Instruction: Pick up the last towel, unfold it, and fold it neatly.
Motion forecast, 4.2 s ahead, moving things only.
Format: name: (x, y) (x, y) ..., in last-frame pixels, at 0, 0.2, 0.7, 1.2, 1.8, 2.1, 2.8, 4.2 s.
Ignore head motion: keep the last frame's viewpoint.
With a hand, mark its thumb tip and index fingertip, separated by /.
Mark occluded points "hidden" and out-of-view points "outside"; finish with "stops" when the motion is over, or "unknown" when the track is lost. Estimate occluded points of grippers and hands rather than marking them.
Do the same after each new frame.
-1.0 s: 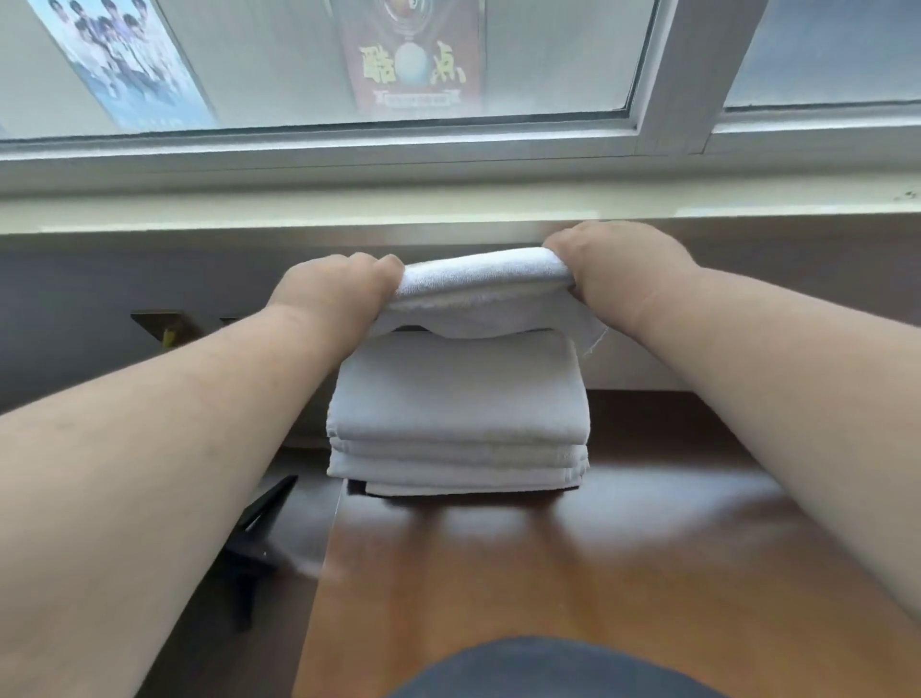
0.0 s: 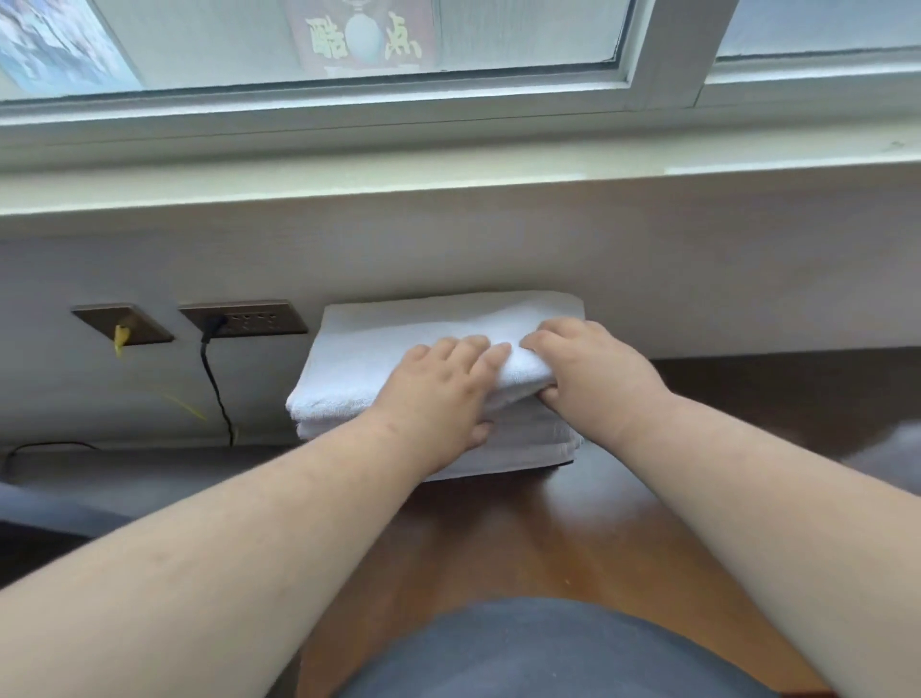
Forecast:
folded white towel: (439, 350) (449, 348) (457, 342) (463, 333) (467, 345) (463, 342) (452, 346) (436, 348)
left hand: (490, 428)/(496, 341) (510, 371)/(504, 334) (508, 385)/(502, 343) (508, 376)/(565, 312) (389, 421)/(423, 350) (312, 423)/(354, 374) (339, 326)/(317, 331) (453, 342)/(440, 306)
right hand: (543, 389)/(524, 343) (552, 363)/(604, 330) (624, 256)/(529, 294) (557, 297)/(534, 317) (559, 309)/(562, 329) (547, 302)/(557, 311) (544, 312)/(546, 315) (459, 336)/(464, 305)

